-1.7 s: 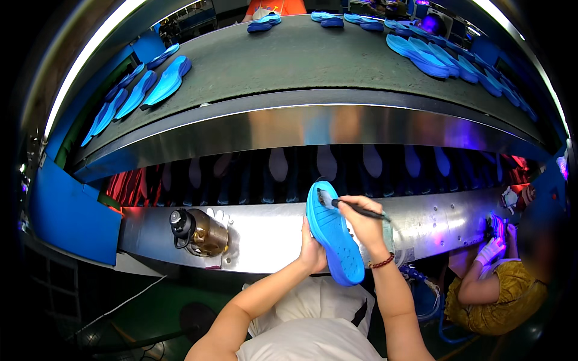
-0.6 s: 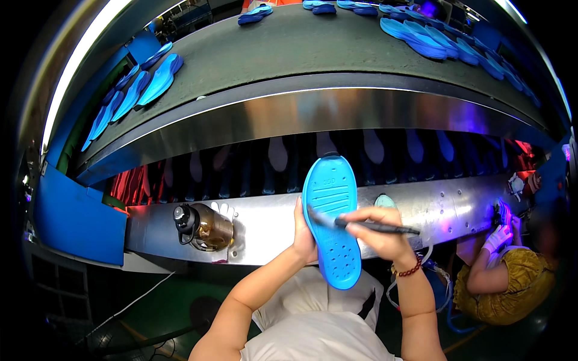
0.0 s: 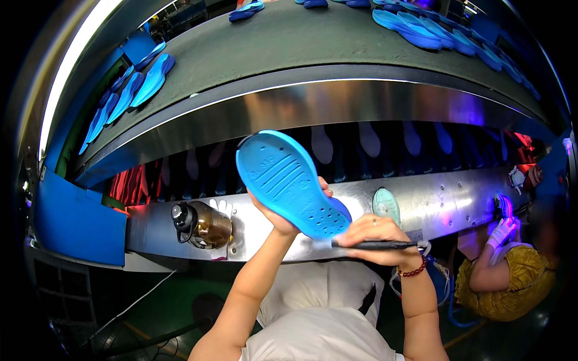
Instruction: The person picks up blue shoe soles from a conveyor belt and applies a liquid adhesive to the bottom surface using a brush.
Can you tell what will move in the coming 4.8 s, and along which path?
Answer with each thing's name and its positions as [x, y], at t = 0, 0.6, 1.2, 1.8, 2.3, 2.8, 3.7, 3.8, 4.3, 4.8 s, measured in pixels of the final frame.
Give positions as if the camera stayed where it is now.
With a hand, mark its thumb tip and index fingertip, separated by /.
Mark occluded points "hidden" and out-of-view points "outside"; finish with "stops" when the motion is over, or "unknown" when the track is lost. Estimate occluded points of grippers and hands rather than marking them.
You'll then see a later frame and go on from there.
blue shoe sole: [291, 185] [288, 172] [295, 168] [322, 151] [367, 214] [347, 216] [328, 214] [319, 202] [317, 199] [310, 194]
black-handled glue brush: [365, 245] [366, 245] [370, 244] [371, 220] [376, 261] [384, 246] [356, 219] [346, 247] [365, 253] [367, 240]
left hand: [246, 189]/[309, 168] [241, 174]/[301, 153] [245, 170]/[308, 150] [276, 189]/[329, 161] [344, 209]/[357, 216] [323, 201]/[342, 211] [296, 187]/[338, 188] [289, 183]/[332, 181] [278, 180]/[323, 166] [269, 180]/[316, 169]
right hand: [350, 250]/[344, 238] [356, 252]/[350, 240] [358, 252]/[352, 239] [373, 223]/[367, 211] [373, 268]/[361, 262] [379, 253]/[370, 244] [351, 220]/[350, 212] [340, 244]/[338, 239] [349, 263]/[343, 252] [354, 248]/[350, 235]

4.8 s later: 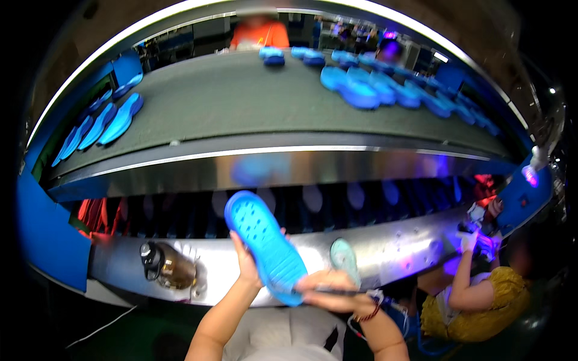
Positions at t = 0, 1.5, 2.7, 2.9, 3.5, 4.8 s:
blue shoe sole: [266, 247] [248, 256] [279, 215] [278, 216] [293, 213] [303, 273]
black-handled glue brush: [321, 291] [310, 281] [319, 285] [307, 315] [325, 301] [349, 298]
left hand: [228, 233]/[271, 224] [207, 244]/[253, 229] [250, 252]/[275, 231] [245, 243]/[277, 227] [253, 235]/[280, 224] [286, 257]/[295, 263]
right hand: [309, 298]/[304, 287] [304, 285]/[300, 276] [309, 286]/[312, 275] [298, 314]/[298, 306] [313, 301]/[313, 291] [341, 306]/[331, 301]

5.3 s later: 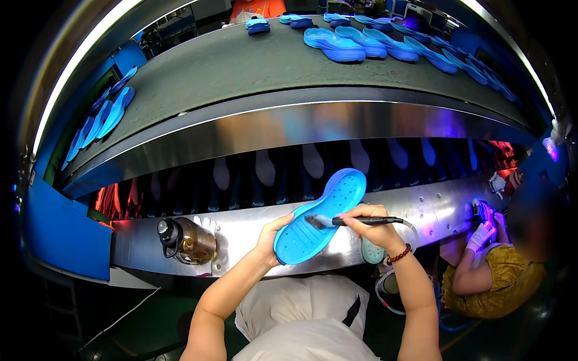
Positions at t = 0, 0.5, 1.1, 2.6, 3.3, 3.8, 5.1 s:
blue shoe sole: [320, 217] [301, 216] [154, 86] stops
blue shoe sole: [334, 45] [334, 45] [334, 45] [248, 114] [312, 238] [315, 247] [294, 222]
black-handled glue brush: [354, 221] [361, 229] hidden hidden [349, 226] [341, 210] [338, 254]
left hand: [292, 213]/[314, 211] [273, 221]/[290, 215] [140, 103]/[163, 97] [186, 147]/[176, 131] [278, 220]/[320, 222] [282, 228]/[328, 227] [251, 211]/[307, 202]
right hand: [345, 223]/[342, 219] [355, 224]/[350, 230] [351, 156]/[375, 123] [353, 176]/[366, 160] [346, 229]/[341, 217] [337, 211]/[335, 204] [330, 260]/[326, 250]

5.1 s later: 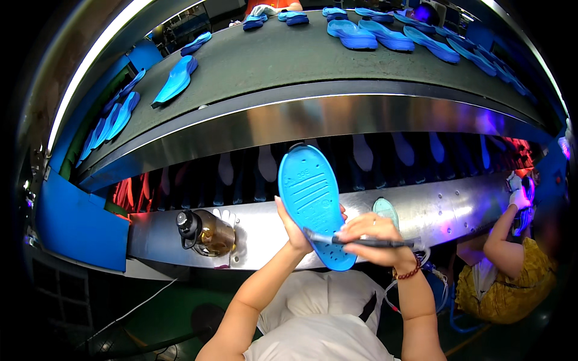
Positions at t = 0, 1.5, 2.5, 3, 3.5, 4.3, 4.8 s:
blue shoe sole: [314, 206] [344, 200] [329, 229] [304, 222] [306, 216] [289, 197] [307, 171]
black-handled glue brush: [358, 241] [363, 272] [373, 245] [378, 263] [333, 257] [356, 254] [350, 248]
left hand: [272, 198]/[328, 190] [307, 219]/[328, 196] [294, 220]/[320, 221] [263, 189]/[296, 198] [272, 197]/[316, 194] [245, 177]/[294, 166] [264, 203]/[300, 187]
right hand: [349, 247]/[346, 236] [353, 279]/[347, 270] [367, 256]/[360, 247] [369, 280]/[364, 261] [327, 256]/[325, 248] [351, 266]/[344, 253] [343, 257]/[341, 243]

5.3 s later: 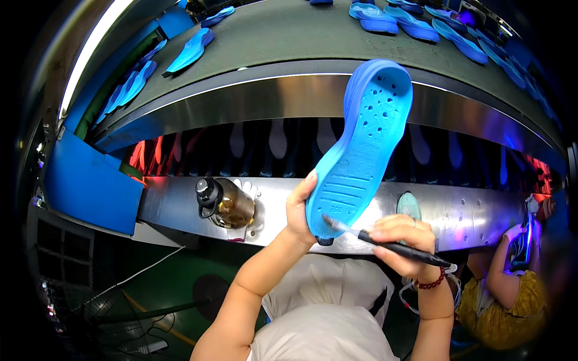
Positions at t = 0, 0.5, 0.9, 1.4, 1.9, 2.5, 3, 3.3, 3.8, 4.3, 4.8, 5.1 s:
blue shoe sole: [361, 152] [375, 221] [365, 221] [362, 199] [353, 200] [247, 31] stops
blue shoe sole: [374, 18] [374, 18] [374, 18] [374, 18] [374, 18] [374, 18] [374, 18] [362, 42] [346, 213] [369, 219] [363, 216] [366, 212]
black-handled glue brush: [384, 242] [386, 269] [402, 240] [391, 217] [381, 221] [414, 205] [421, 208] [429, 205] [432, 205] [387, 199] [405, 207] [408, 219]
left hand: [315, 173]/[343, 161] [353, 202]/[365, 212] [350, 209]/[352, 218] [331, 194]/[352, 196] [334, 195]/[350, 197] [210, 60]/[243, 50] [372, 43]/[359, 21] [340, 42]/[330, 48] [324, 211]/[355, 211] [335, 202]/[371, 203] [330, 193]/[375, 200] [331, 188]/[376, 194]
right hand: [369, 255]/[369, 241] [381, 270]/[370, 264] [397, 249]/[392, 239] [384, 215]/[379, 212] [372, 212]/[374, 205] [423, 203]/[414, 199] [417, 210]/[419, 196] [427, 206]/[428, 196] [432, 207]/[432, 197] [377, 198]/[377, 190] [391, 210]/[389, 199] [397, 223]/[393, 213]

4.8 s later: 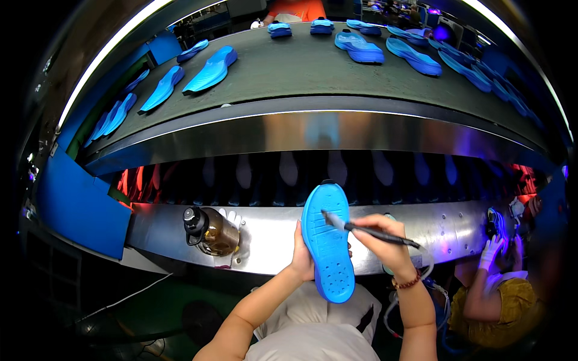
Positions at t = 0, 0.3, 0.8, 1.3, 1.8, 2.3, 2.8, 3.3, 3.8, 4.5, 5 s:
blue shoe sole: [328, 242] [329, 238] [309, 213] [297, 197] [332, 181] [363, 232] [351, 236] [337, 231] [324, 234] [312, 219] [307, 207]
black-handled glue brush: [368, 231] [370, 243] [369, 271] [364, 262] [361, 253] [383, 270] [393, 268] [388, 251] [363, 237] [354, 285] [368, 264]
left hand: [298, 221]/[342, 225] [296, 217]/[342, 219] [267, 207]/[327, 200] [251, 197]/[311, 182] [295, 211]/[331, 196] [334, 225]/[350, 233] [320, 218]/[336, 228] [294, 215]/[315, 219] [298, 210]/[335, 209] [273, 204]/[323, 190] [266, 193]/[314, 180]
right hand: [354, 235]/[352, 224] [359, 247]/[354, 238] [355, 280]/[350, 270] [354, 271]/[350, 260] [353, 259]/[348, 248] [372, 282]/[364, 273] [381, 278]/[374, 271] [378, 260]/[374, 249] [353, 238]/[351, 232] [340, 288]/[336, 280] [356, 274]/[352, 261]

